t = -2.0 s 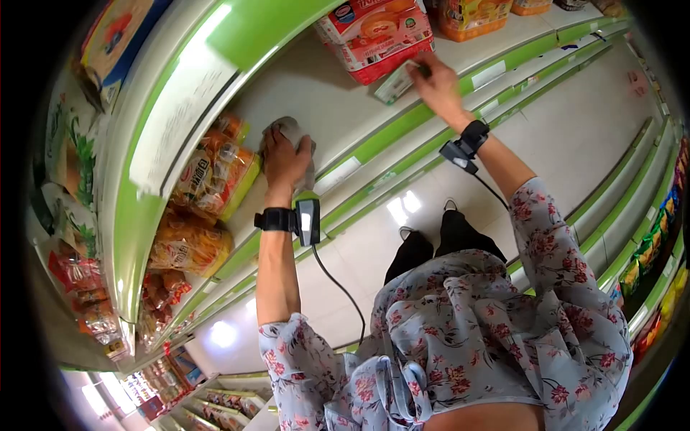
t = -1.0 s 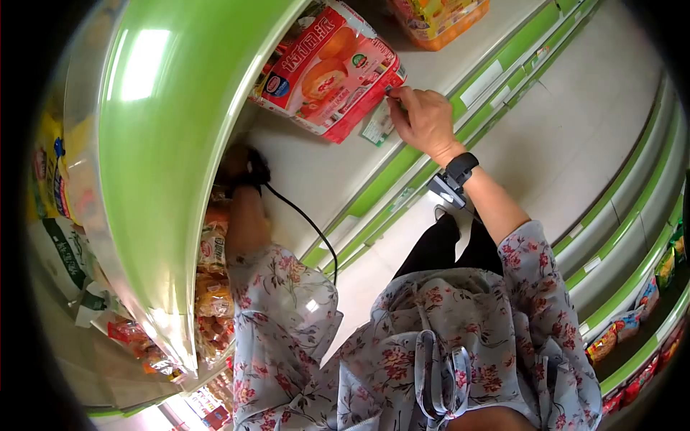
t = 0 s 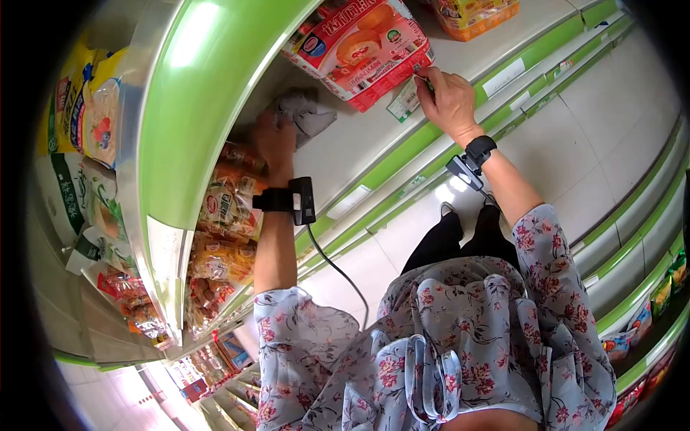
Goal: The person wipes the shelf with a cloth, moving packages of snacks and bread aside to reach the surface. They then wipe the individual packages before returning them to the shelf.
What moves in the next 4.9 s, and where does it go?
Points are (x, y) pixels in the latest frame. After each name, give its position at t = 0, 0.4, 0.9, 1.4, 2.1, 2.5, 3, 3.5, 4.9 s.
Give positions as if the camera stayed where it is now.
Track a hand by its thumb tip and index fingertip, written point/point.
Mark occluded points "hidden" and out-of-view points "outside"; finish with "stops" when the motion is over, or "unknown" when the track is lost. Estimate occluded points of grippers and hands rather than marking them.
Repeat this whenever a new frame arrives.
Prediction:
grey cloth: (300, 114) (295, 115) (296, 117) (282, 125) (313, 114) (329, 140) (317, 156) (315, 125) (373, 143)
left hand: (289, 115)/(273, 115) (289, 112)/(270, 121) (279, 106)/(269, 114) (266, 112)/(259, 117) (299, 75)/(297, 68) (312, 125)/(324, 111) (313, 136)/(290, 120) (310, 81)/(311, 71) (361, 160)/(370, 146)
right hand: (420, 81)/(424, 76) (423, 81)/(425, 77) (425, 81)/(426, 76) (425, 79)/(427, 75) (423, 79)/(426, 74) (423, 79)/(425, 74) (422, 78)/(426, 73) (422, 80)/(425, 72) (399, 87)/(401, 78)

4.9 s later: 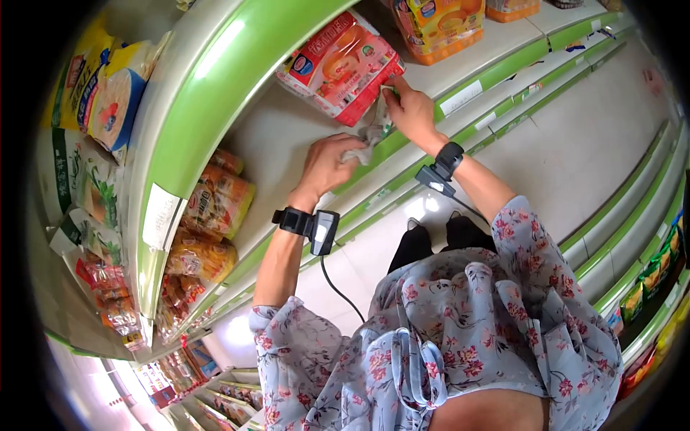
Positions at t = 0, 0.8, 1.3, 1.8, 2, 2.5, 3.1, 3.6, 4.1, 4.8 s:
grey cloth: (361, 142) (288, 121) (299, 128) (382, 118) (389, 120) (377, 152) (327, 180) (277, 207) (252, 159) (315, 142)
green and white price tag: (383, 110) (392, 105) (390, 106) (392, 95) (405, 82) (353, 57) (356, 85) (298, 142) (272, 92) (342, 13)
red cake package: (342, 67) (342, 67) (342, 67) (342, 67) (356, 68) (326, 69) (285, 102) (244, 143) (219, 107) (269, 89)
red cake package: hidden hidden hidden hidden hidden hidden (212, 118) (212, 118) (212, 118) (260, 81)
left hand: (349, 158)/(357, 146) (300, 117)/(276, 95) (308, 129)/(300, 121) (385, 132)/(373, 127) (391, 134)/(385, 124) (365, 140)/(355, 114) (308, 172)/(291, 154) (259, 204)/(251, 188) (228, 152)/(223, 147) (292, 127)/(275, 108)
right hand: (388, 94)/(389, 86) (399, 83)/(402, 77) (399, 82)/(400, 75) (396, 80)/(396, 74) (409, 68)/(407, 63) (357, 43)/(348, 32) (337, 60)/(331, 56) (284, 112)/(282, 112) (253, 76)/(250, 71) (336, 6)/outside

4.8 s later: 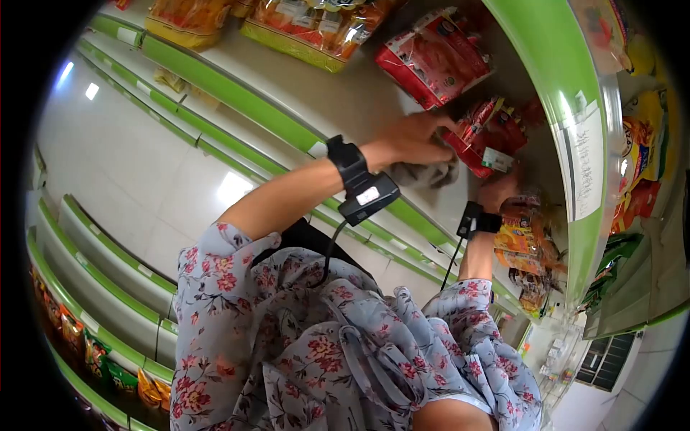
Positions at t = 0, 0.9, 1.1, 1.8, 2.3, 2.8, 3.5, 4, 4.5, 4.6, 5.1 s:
grey cloth: (425, 170) (377, 160) (346, 129) (448, 199) (463, 200) (429, 117) (444, 130) (454, 140) (455, 172) (449, 181) (445, 207)
green and white price tag: (497, 161) (448, 189) (407, 154) (449, 240) (471, 251) (475, 253) (477, 256) (475, 254) stops
red cake package: (487, 135) (454, 125) (417, 90) (408, 91) stops
left hand: (444, 155)/(452, 130) (398, 142)/(410, 123) (353, 109)/(366, 91) (453, 192)/(457, 174) (456, 220)/(468, 200) (431, 124)/(432, 114) (455, 129)/(460, 121) (463, 144)/(467, 132) (465, 173)/(469, 168) (456, 180)/(463, 178) (439, 208)/(444, 206)
right hand: (505, 162)/(511, 156) (467, 168)/(461, 155) (428, 135)/(423, 123) (471, 233)/(464, 230) (488, 250)/(487, 250) stops

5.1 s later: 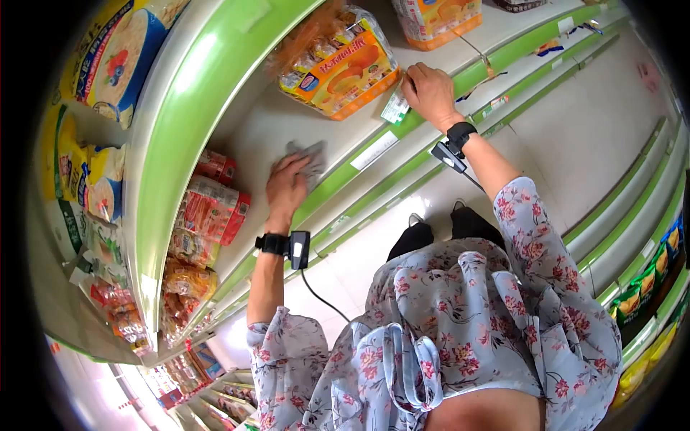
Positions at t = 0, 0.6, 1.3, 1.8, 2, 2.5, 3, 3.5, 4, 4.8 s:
grey cloth: (305, 162) (360, 128) (331, 146) (287, 197) (277, 209) (279, 206) (279, 207) (274, 211) (275, 209) (281, 200)
green and white price tag: (397, 106) (394, 106) (389, 98) (336, 154) (321, 165) (322, 166) (391, 55) (339, 42) (278, 96) hidden
orange cake package: (339, 69) (339, 69) (324, 76) (265, 141) (252, 159) (248, 169) (254, 166) (250, 169) (248, 168) (259, 145)
pink and yellow cake package: (288, 83) (288, 83) (288, 83) (288, 83) (288, 83) (288, 83) (325, 46) (312, 68) hidden hidden
left hand: (298, 177)/(307, 161) (352, 141)/(360, 128) (317, 140)/(312, 123) (274, 195)/(268, 181) (266, 207)/(258, 194) (266, 204)/(257, 195) (267, 205)/(261, 195) (262, 210)/(258, 198) (261, 210)/(257, 200) (264, 194)/(256, 184)
right hand: (406, 79)/(411, 78) (402, 80)/(407, 80) (387, 69)/(382, 69) (325, 130)/(324, 133) (309, 144)/(309, 146) (308, 145)/(309, 148) (369, 37)/(369, 23) (323, 51)/(323, 37) (267, 111)/(272, 96) (270, 103)/(267, 90)

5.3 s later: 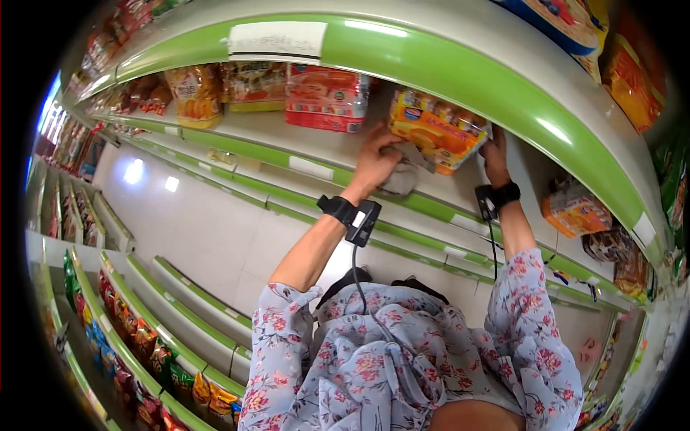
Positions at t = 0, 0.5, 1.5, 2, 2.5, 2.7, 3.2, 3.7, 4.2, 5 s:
grey cloth: (400, 170) (314, 147) (314, 151) (312, 178) (421, 216) (482, 271) (474, 317) (375, 268) (274, 188) (195, 138)
red cake package: (326, 98) (322, 86) (335, 82) (333, 89) stops
left hand: (393, 153)/(397, 139) (297, 132)/(277, 114) (299, 126)/(277, 106) (297, 169)/(301, 158) (416, 204)/(423, 194) (484, 260)/(488, 253) (481, 303)/(486, 294) (242, 223)/(248, 214) (192, 172)/(195, 164) (176, 128)/(171, 114)
right hand: (480, 131)/(485, 119) (438, 193)/(437, 189) (350, 159)/(367, 127) (388, 201)/(386, 191) (480, 260)/(475, 252) (485, 287)/(484, 273) (489, 314)/(483, 307) (393, 266)/(388, 249) (273, 175)/(280, 167) (191, 129)/(199, 130)

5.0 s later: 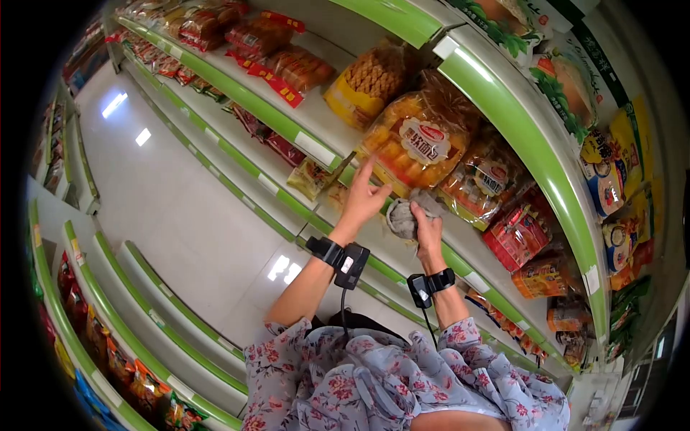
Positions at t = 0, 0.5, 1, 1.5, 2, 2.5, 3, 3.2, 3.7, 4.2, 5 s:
grey cloth: (410, 215) (417, 216) (491, 203) (523, 308) (537, 291) (556, 260) (561, 215) (558, 202) (546, 194) (529, 169) (539, 185)
green and white price tag: hidden hidden hidden (502, 328) (524, 313) (553, 286) (556, 278) (557, 275) (551, 301) (553, 279) hidden
left hand: (389, 185)/(373, 151) (388, 186)/(376, 157) (480, 201)/(493, 184) (533, 295)/(528, 295) (544, 276)/(537, 275) (558, 256)/(552, 254) (567, 211)/(561, 195) (558, 214)/(557, 195) (546, 206)/(546, 197) (525, 177)/(530, 172) (539, 186)/(543, 180)
right hand: (414, 203)/(411, 203) (418, 208)/(414, 207) (497, 199)/(492, 196) (527, 309)/(517, 306) (541, 295)/(534, 290) (562, 261)/(557, 257) (572, 236)/(565, 233) (568, 256)/(564, 253) (560, 288)/(557, 286) (564, 264)/(566, 264) (563, 265)/(565, 263)

